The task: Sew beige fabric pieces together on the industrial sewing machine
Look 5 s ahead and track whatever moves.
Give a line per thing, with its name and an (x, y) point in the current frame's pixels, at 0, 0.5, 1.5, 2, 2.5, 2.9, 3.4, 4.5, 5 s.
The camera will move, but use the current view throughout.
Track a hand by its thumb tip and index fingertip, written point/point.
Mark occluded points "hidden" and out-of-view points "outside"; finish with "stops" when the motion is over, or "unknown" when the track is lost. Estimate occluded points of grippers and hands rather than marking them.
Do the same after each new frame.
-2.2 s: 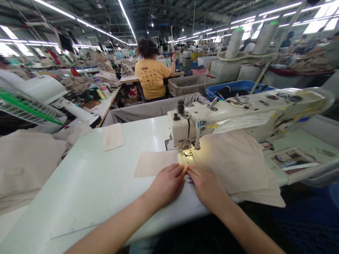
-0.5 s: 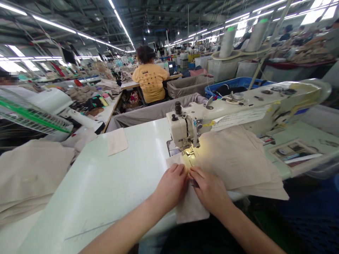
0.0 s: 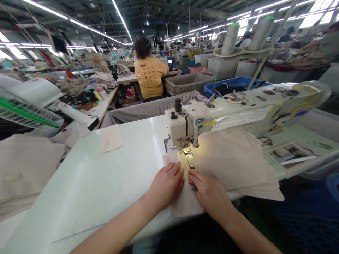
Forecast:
beige fabric piece: (183, 185) (178, 169) (177, 166) (177, 165) (177, 164) (172, 165) (169, 167) hidden hidden
beige fabric piece: (232, 156) (232, 156) (232, 156) (232, 156) (232, 156) (232, 156) (232, 156) (227, 157) (225, 160)
left hand: (181, 177)/(185, 171) (177, 164)/(181, 159) (181, 181)/(187, 171) (180, 180)/(187, 170) (180, 180)/(187, 170) (177, 181)/(179, 165) (174, 197)/(178, 186) (173, 166)/(176, 156) (209, 177)/(219, 170)
right hand: (196, 183)/(187, 178) (190, 169)/(184, 168) (196, 181)/(196, 188) (196, 181)/(195, 186) (196, 181)/(195, 186) (205, 184)/(198, 173) (200, 183)/(195, 177) (224, 186)/(220, 181) (225, 187)/(217, 185)

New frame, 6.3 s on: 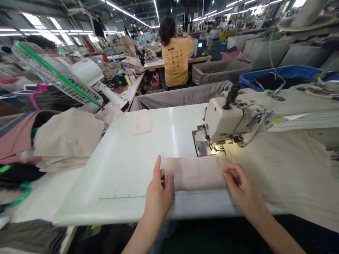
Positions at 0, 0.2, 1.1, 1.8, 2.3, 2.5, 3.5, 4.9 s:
beige fabric piece: (194, 174) (194, 175) (196, 182) (196, 182) (192, 181) (192, 180) (193, 181) (198, 185)
left hand: (169, 174)/(160, 158) (166, 176)/(160, 160) (171, 182)/(176, 179) (171, 181)/(176, 179) (172, 179)/(176, 177) (173, 177)/(175, 177) (173, 178)/(174, 175) (169, 179)/(174, 174)
right hand: (225, 173)/(223, 175) (228, 181)/(225, 188) (217, 183)/(213, 181) (217, 184)/(213, 181) (220, 181)/(213, 175) (222, 180)/(214, 171) (222, 177)/(216, 169) (224, 181)/(220, 173)

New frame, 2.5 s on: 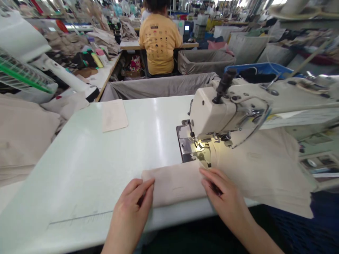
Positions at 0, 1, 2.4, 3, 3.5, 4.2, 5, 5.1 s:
beige fabric piece: (175, 184) (176, 185) (180, 188) (180, 187) (185, 156) (187, 147) (186, 141) (185, 140)
left hand: (152, 186)/(155, 184) (152, 187)/(154, 181) (148, 188)/(154, 180) (148, 185)/(153, 178) (187, 144)/(184, 136) (189, 137)/(190, 135) (197, 172)/(200, 169) (197, 171)/(200, 169)
right hand: (206, 182)/(198, 172) (207, 178)/(200, 169) (208, 183)/(204, 173) (211, 179)/(203, 172) (205, 180)/(200, 175) (201, 173)/(198, 172) (203, 175)/(196, 164) (203, 173)/(196, 162)

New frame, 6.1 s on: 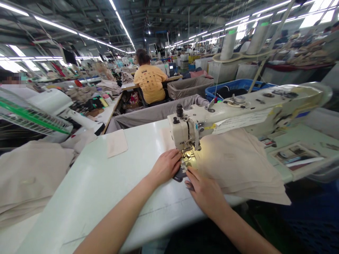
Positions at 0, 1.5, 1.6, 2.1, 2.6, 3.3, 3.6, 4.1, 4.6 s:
beige fabric piece: (171, 143) (165, 178) (165, 178) (164, 175) (164, 172) (162, 157) (162, 157) (159, 173) (161, 190)
left hand: (180, 162)/(184, 156) (183, 172)/(187, 164) (183, 172)/(187, 164) (183, 170)/(187, 164) (188, 181)/(191, 178) (182, 162)/(186, 159) (181, 163)/(186, 158) (181, 179)/(184, 168) (157, 170)/(161, 168)
right hand: (190, 182)/(185, 173) (192, 178)/(189, 175) (192, 178)/(189, 175) (190, 177)/(188, 174) (194, 180)/(188, 173) (190, 179)/(186, 171) (190, 181)/(186, 172) (195, 179)/(191, 173) (206, 183)/(196, 172)

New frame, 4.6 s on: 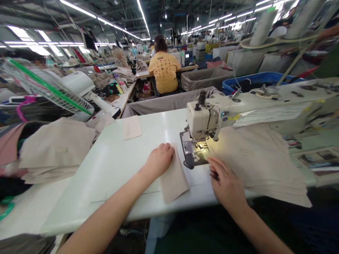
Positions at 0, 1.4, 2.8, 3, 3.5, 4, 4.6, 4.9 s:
beige fabric piece: (172, 174) (176, 158) (174, 146) (174, 142) (172, 150) (196, 179) (192, 162) (190, 158)
left hand: (169, 155)/(172, 154) (197, 158)/(198, 152) (195, 155)/(196, 156) (195, 150)/(196, 152) (191, 154)/(192, 148) (194, 174)/(197, 169) (192, 156)/(193, 156) (192, 156)/(195, 151)
right hand: (217, 173)/(208, 161) (212, 172)/(199, 165) (204, 159)/(196, 154) (204, 158)/(196, 153) (207, 172)/(198, 164) (207, 176)/(201, 170) (203, 161)/(200, 160) (210, 171)/(204, 165)

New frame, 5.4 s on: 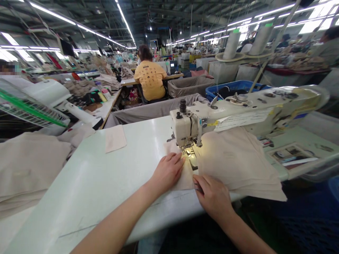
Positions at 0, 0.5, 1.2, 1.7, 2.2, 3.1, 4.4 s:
beige fabric piece: (180, 167) (177, 167) (165, 136) stops
beige fabric piece: (234, 157) (234, 157) (234, 157) (228, 155) (204, 186) (169, 179) (171, 183)
left hand: (182, 167)/(185, 161) (179, 169)/(182, 161) (171, 162)/(170, 151) (171, 161)/(174, 154) (180, 204)/(193, 196) (149, 181)/(149, 170) (147, 185)/(154, 181)
right hand: (201, 185)/(193, 182) (199, 182)/(193, 178) (200, 185)/(193, 183) (221, 170)/(217, 169) (201, 241)/(198, 203) (190, 179)/(189, 179) (188, 182)/(188, 179)

